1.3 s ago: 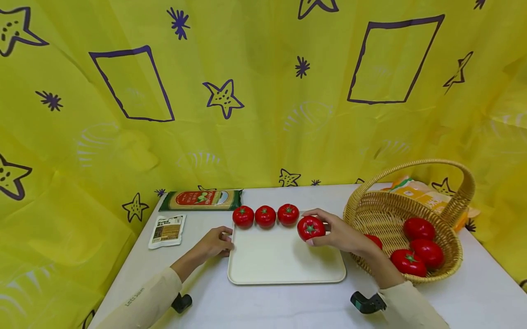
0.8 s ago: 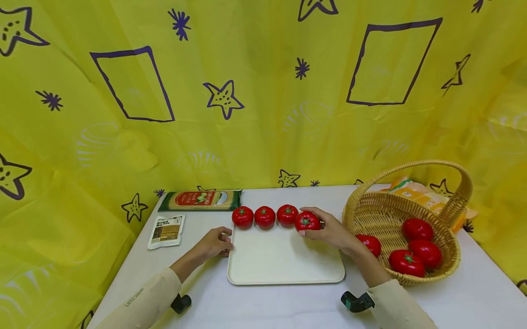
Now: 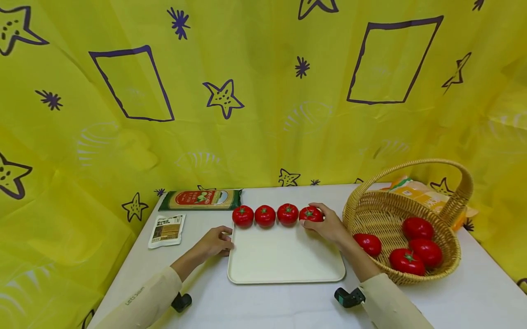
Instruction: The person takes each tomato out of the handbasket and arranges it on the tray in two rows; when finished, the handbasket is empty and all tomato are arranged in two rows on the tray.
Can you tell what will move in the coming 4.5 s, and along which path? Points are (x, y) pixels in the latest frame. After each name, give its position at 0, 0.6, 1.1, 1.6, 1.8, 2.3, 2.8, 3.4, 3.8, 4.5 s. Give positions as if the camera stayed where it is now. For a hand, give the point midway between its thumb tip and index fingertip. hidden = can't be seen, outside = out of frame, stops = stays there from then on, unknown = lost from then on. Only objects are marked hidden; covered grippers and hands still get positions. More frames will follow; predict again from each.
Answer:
right hand: (309, 214) (311, 214) (314, 214) (315, 211) (315, 210) (317, 210) (317, 210) (318, 211) (319, 217) (317, 233)

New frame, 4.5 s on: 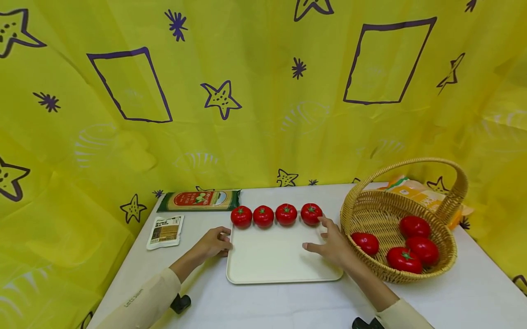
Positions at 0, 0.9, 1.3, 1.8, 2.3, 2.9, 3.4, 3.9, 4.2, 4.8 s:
right hand: (315, 232) (342, 255) (366, 240) (371, 224) (371, 222) (367, 229) (368, 236) (365, 239) stops

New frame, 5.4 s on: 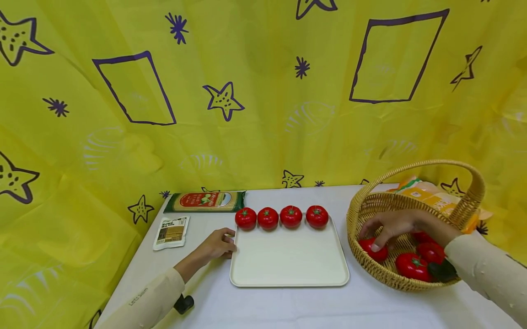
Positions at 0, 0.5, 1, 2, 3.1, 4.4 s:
red tomato: (373, 249) (375, 244) (383, 230) (389, 235) (381, 256) (322, 261)
right hand: (371, 244) (374, 240) (384, 226) (391, 233) (382, 254) (321, 262)

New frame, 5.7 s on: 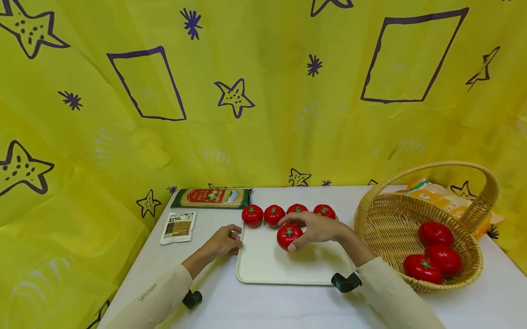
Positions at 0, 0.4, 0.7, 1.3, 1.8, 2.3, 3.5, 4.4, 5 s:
red tomato: (290, 237) (276, 237) (269, 239) (259, 240) (257, 239) stops
right hand: (288, 238) (275, 240) (266, 240) (259, 240) (256, 240) (255, 239) (274, 243) (347, 249) (405, 222)

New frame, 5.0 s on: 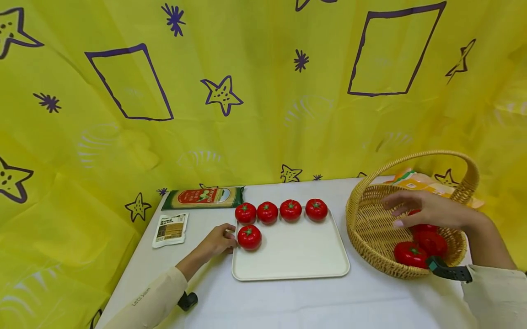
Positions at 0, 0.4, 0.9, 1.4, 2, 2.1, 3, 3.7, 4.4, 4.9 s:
red tomato: (422, 224) (422, 224) (422, 222) (410, 220) (401, 219) (401, 219) (401, 219) (399, 214) (400, 212) (401, 220)
right hand: (394, 213) (416, 201) (413, 207) (405, 214) (402, 213) (402, 212) (402, 215) (401, 209) (406, 208) (403, 215)

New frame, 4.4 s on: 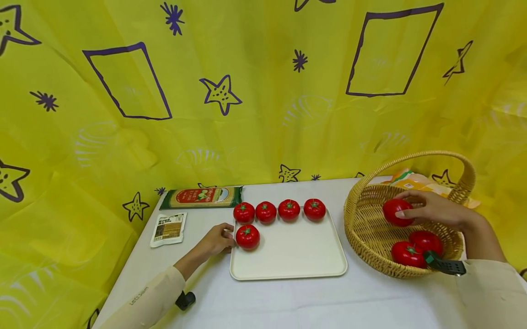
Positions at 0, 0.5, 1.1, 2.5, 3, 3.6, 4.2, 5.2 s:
red tomato: (398, 212) (399, 219) (394, 231) (365, 249) (343, 250) (322, 242) (306, 236) (290, 234)
right hand: (403, 208) (401, 215) (396, 225) (367, 250) (346, 254) (318, 239) (302, 237) (290, 235)

